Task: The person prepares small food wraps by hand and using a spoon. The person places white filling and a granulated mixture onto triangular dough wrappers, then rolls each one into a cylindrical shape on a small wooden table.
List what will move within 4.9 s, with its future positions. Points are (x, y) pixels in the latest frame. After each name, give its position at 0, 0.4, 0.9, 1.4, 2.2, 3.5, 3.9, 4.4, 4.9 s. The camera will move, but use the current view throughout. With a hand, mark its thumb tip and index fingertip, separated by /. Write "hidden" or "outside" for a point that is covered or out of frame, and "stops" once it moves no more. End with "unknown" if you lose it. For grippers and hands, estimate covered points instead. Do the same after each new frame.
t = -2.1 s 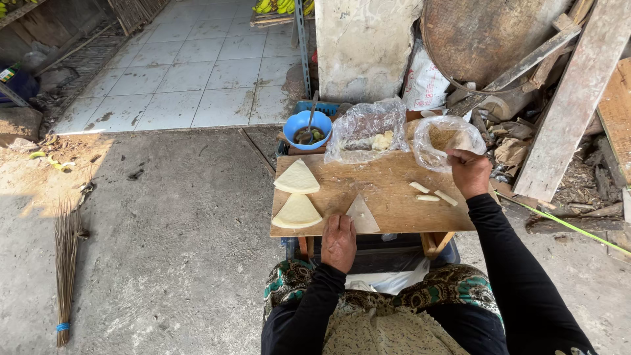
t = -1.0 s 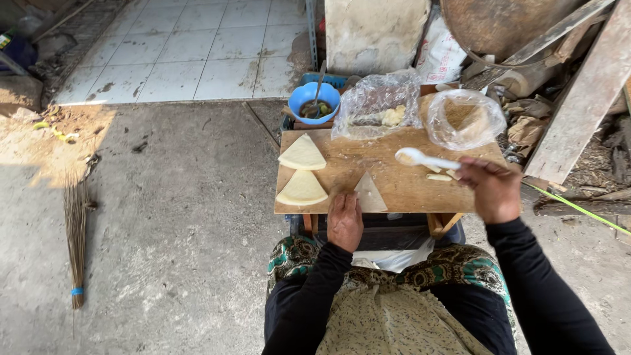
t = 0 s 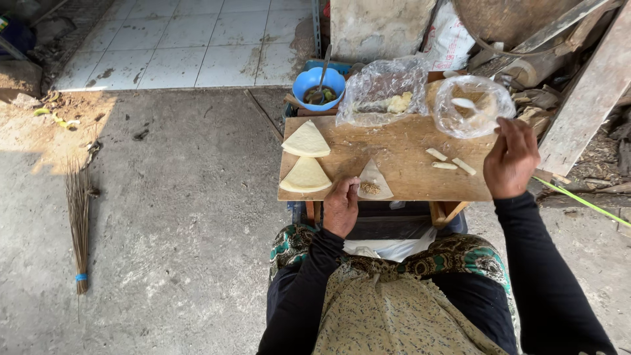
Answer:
left hand: (354, 184)/(356, 180) (364, 188)/(361, 176) (367, 189)/(364, 174) (369, 191)/(367, 176) (375, 193)/(371, 190) (363, 187)/(363, 189) (362, 186)/(359, 184) (364, 196)/(365, 177) (363, 186)/(363, 169)
right hand: (506, 129)/(494, 123) (470, 139)/(474, 121) (394, 198)/(400, 193) (389, 199)/(382, 191) (390, 189)/(386, 184) (385, 186)/(378, 184) (384, 184)/(380, 184) (383, 195)/(382, 177) (371, 182)/(373, 159)

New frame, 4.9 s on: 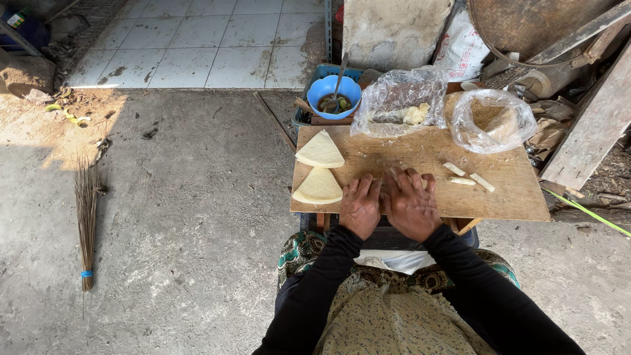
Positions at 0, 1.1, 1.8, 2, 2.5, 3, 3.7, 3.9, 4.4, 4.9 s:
stack of triangular dough wrappers: (318, 187) (318, 187) (318, 187) (318, 187) (318, 187) (317, 184) (347, 250) (356, 252) (357, 256) (352, 258)
left hand: (376, 197)/(377, 180) (385, 282)/(372, 257) (367, 303)/(358, 302) (365, 298)/(360, 300) (372, 299)/(363, 302) (378, 287)/(363, 291) (347, 264)/(346, 251) (355, 270)/(353, 255) (357, 272)/(358, 262) (355, 273)/(356, 265)
right hand: (386, 194)/(389, 171) (447, 180)/(460, 161) (388, 248)/(387, 252) (397, 244)/(403, 256) (375, 227)/(372, 221) (330, 203)/(325, 190) (358, 265)/(351, 254) (367, 266)/(359, 258) (368, 270)/(365, 263) (367, 274)/(366, 261)

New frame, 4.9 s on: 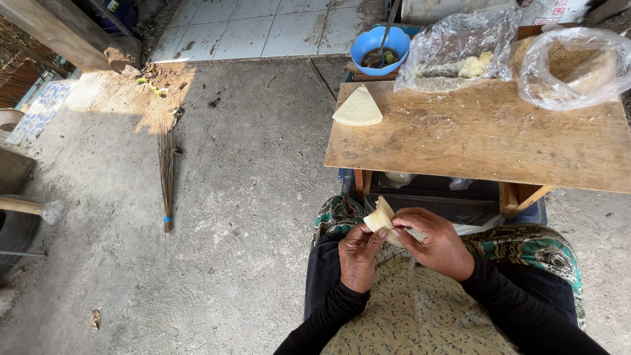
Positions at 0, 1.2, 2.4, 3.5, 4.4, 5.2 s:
stack of triangular dough wrappers: (383, 220) (390, 227) stops
left hand: (383, 232)/(385, 225) (394, 240)/(391, 230) (389, 239)/(392, 232) (390, 241)/(392, 234) (389, 241)/(385, 225) (392, 245)/(385, 223)
right hand: (395, 235)/(395, 222) (398, 248)/(400, 238) (399, 245)/(397, 233) (402, 249)/(398, 231) (401, 249)/(400, 244) (399, 256)/(404, 248)

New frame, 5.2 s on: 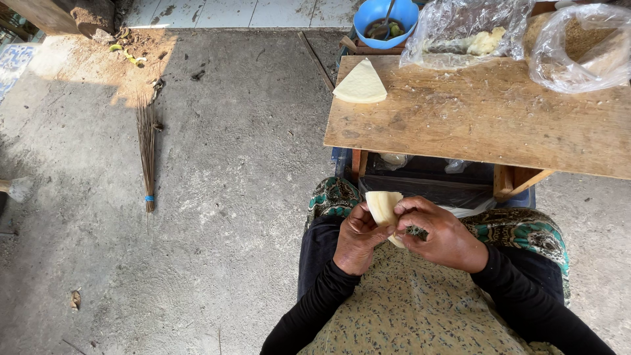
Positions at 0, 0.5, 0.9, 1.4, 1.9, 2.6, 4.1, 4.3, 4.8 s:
stack of triangular dough wrappers: (385, 214) (384, 215) (385, 216) (386, 216) (383, 217) (362, 210) (382, 222) (384, 222) (362, 218)
triangular dough wrapper: hidden hidden hidden hidden (398, 211) (444, 122) (401, 131) stops
triangular dough wrapper: hidden hidden hidden hidden hidden hidden (398, 220) (400, 218) (461, 158)
left hand: (391, 229)/(384, 207) (390, 230)/(385, 207) (389, 229)/(385, 208) (388, 227)/(385, 209) (384, 224)/(380, 208) (357, 219)/(353, 205) (374, 221)/(373, 210) (377, 220)/(375, 210) (344, 221)/(351, 202)
right hand: (398, 240)/(403, 232) (404, 232)/(406, 229) (400, 237)/(402, 227) (402, 229)/(397, 224) (405, 219)/(401, 214) (444, 135)/(446, 131) (403, 211)/(397, 209) (403, 216)/(399, 212) (484, 141)/(490, 138)

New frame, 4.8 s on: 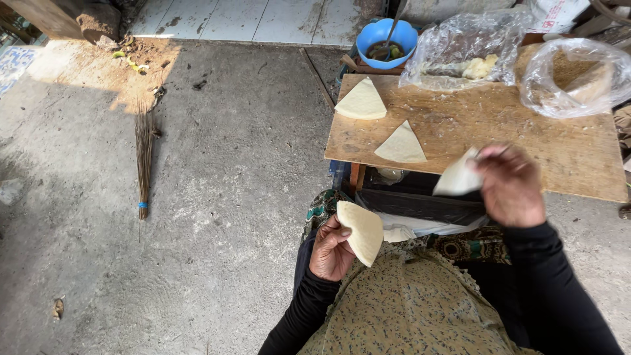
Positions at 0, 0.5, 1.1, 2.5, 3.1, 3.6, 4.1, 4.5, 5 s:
stack of triangular dough wrappers: (362, 231) (377, 238) (397, 238) (392, 240) (383, 234) (370, 228) (395, 238) (404, 232) (396, 230)
triangular dough wrapper: (458, 176) (449, 149) (454, 149) stops
triangular dough wrapper: hidden hidden hidden (406, 236) (405, 215) (525, 148) (503, 154) stops
left hand: (344, 233)/(352, 215) (367, 237)/(368, 226) (387, 236)/(393, 233) (391, 244)/(387, 234) (374, 240)/(376, 225) (362, 233)/(362, 219) (390, 242)/(390, 226) (400, 238)/(401, 227) (376, 231)/(380, 218)
right hand: (481, 160)/(486, 157) (454, 175)/(446, 159) (407, 249)/(402, 234) (413, 238)/(405, 231) (428, 219)/(420, 218) (535, 165)/(527, 166) (509, 183)/(508, 163) (413, 255)/(418, 232) (505, 204)/(507, 200)

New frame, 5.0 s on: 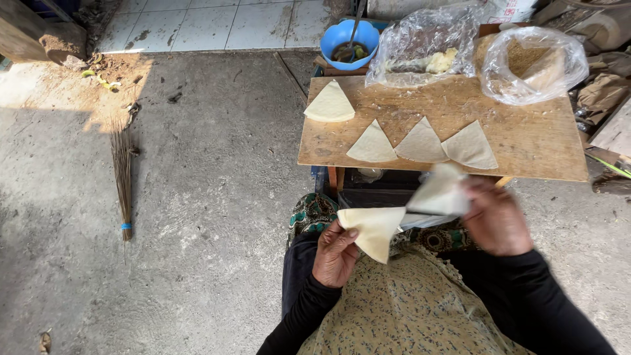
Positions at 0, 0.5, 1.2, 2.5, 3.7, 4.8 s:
stack of triangular dough wrappers: (372, 229) (367, 233) (383, 237) (347, 223) (365, 230) (344, 212)
triangular dough wrapper: (440, 193) (513, 137) (523, 147) stops
triangular dough wrapper: hidden hidden hidden (476, 91) (447, 121) (447, 121)
left hand: (353, 232)/(356, 218) (356, 234)/(359, 223) (375, 239)/(382, 232) (330, 231)/(336, 213) (369, 242)/(369, 231) (323, 230)/(330, 217)
right hand: (473, 194)/(474, 190) (518, 167)/(510, 154) (395, 247)/(389, 234) (473, 115)/(468, 109) (375, 247)/(373, 236) (411, 193)/(407, 190)

